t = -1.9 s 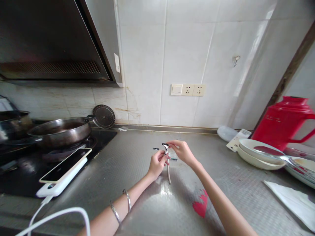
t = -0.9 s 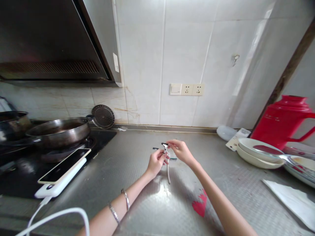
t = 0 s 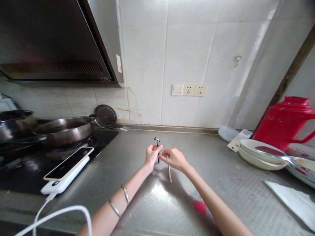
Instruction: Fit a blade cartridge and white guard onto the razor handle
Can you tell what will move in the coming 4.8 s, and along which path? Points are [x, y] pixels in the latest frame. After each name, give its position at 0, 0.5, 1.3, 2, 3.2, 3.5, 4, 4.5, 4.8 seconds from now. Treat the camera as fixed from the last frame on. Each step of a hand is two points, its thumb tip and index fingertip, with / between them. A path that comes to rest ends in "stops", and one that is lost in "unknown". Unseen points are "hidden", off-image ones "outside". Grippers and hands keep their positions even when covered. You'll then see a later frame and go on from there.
silver and black razor: [158, 150] [162, 151] [164, 158] stops
dark green blade cartridge: [158, 148] [158, 148] [158, 148] [158, 148] [158, 148] [160, 148] [161, 155] [166, 152] [175, 152]
left hand: [162, 146]/[160, 147] [161, 145]/[160, 147] [156, 143]/[156, 147] [155, 145]/[157, 147] [157, 145]/[157, 148] [158, 147]/[159, 149] [160, 153]/[160, 157] [160, 149]/[161, 152] [158, 148]/[160, 152]
right hand: [161, 156]/[163, 159] [162, 156]/[164, 163] [166, 160]/[168, 166] [166, 161]/[167, 165] [178, 148]/[179, 155] [172, 149]/[170, 148] [165, 156]/[163, 155] [169, 154]/[169, 153] [178, 153]/[178, 153]

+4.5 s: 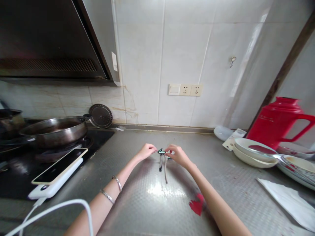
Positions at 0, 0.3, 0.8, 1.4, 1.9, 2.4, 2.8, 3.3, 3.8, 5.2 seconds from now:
silver and black razor: [160, 161] [160, 161] [160, 161] [161, 160] [161, 159] [163, 150] [171, 149] [205, 160] stops
white toothbrush: [165, 167] [165, 167] [165, 167] [165, 167] [165, 167] [165, 167] [165, 167] [171, 168] [171, 164] [218, 167]
dark green blade cartridge: [162, 153] [171, 152] [171, 155] stops
right hand: [166, 154]/[165, 153] [175, 153]/[175, 153] [175, 156]/[174, 155] [174, 156]/[173, 156] [175, 152]/[174, 153] [165, 147]/[165, 147] [171, 146]/[171, 145] [205, 159]/[205, 162] [207, 160]/[205, 160] [214, 161]/[213, 164]

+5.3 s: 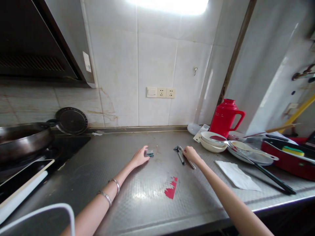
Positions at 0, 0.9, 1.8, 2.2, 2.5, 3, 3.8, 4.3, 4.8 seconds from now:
white toothbrush: [187, 157] hidden [177, 159] stops
clear plastic cartridge case: [150, 153] [166, 157] [191, 153] stops
dark green blade cartridge: [150, 154] [166, 158] [190, 154] stops
left hand: [148, 158]/[148, 147] [164, 164]/[162, 150] [147, 158]/[147, 151] [143, 156]/[143, 151] [139, 155]/[138, 151] [133, 155]/[132, 151] [110, 159]/[111, 155] stops
right hand: [185, 153]/[185, 155] [170, 164]/[166, 154] [194, 157]/[189, 150] [194, 157]/[188, 149] [194, 158]/[187, 151] [190, 151]/[186, 143] [162, 155]/[161, 154] stops

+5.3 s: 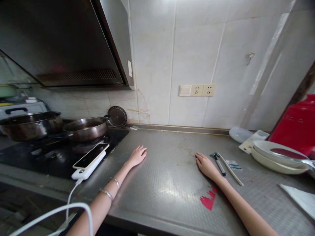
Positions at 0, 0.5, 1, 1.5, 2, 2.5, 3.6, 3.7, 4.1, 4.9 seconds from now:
silver and black razor: [220, 164] [220, 164] [220, 164] [220, 164] [213, 155] [186, 151] [165, 154] stops
right hand: [197, 159]/[194, 155] [197, 159]/[194, 155] [203, 157]/[201, 152] [221, 168]/[223, 171] [216, 162]/[213, 162] [189, 157]/[186, 156] [187, 159]/[189, 170] [187, 159]/[189, 169] [219, 159]/[222, 163] [225, 165]/[229, 171]

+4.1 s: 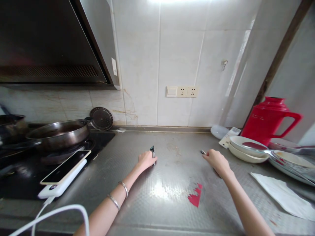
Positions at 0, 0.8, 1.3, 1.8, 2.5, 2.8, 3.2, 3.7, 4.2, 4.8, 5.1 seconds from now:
white toothbrush: [211, 163] [211, 161] [169, 159] [165, 159] [163, 160] stops
clear plastic cartridge case: [215, 160] [215, 160] [215, 160] [215, 160] [215, 160] [217, 159] [209, 156] [170, 153] stops
dark green blade cartridge: [216, 160] [216, 160] [216, 160] [216, 160] [216, 159] [217, 159] [209, 156] [170, 153] stops
left hand: [156, 157]/[152, 160] [155, 158]/[153, 160] [156, 156]/[153, 159] [155, 157]/[154, 159] [154, 153]/[152, 157] [153, 152]/[151, 157] [152, 152]/[151, 157] [156, 156]/[152, 159] [155, 158]/[153, 160] [157, 157]/[153, 160] [148, 149]/[146, 151]
right hand: [204, 156]/[206, 159] [208, 162]/[212, 166] [169, 157]/[171, 160] unknown

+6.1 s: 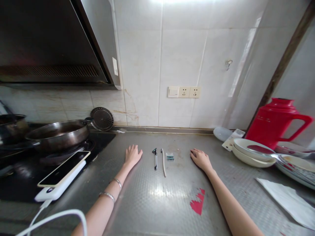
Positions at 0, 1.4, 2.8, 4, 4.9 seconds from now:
silver and black razor: [156, 159] [150, 152] [151, 150] [156, 147] [158, 149]
white toothbrush: [163, 163] [163, 163] [163, 163] [175, 141] [171, 146]
left hand: [141, 150]/[138, 147] [153, 146]/[155, 150] [152, 144]/[156, 147] [159, 146]/[157, 146] [164, 151]/[161, 150]
right hand: [192, 154]/[190, 151] [192, 154]/[191, 151] [192, 154]/[191, 151] [181, 147]/[178, 149] [178, 148]/[176, 145]

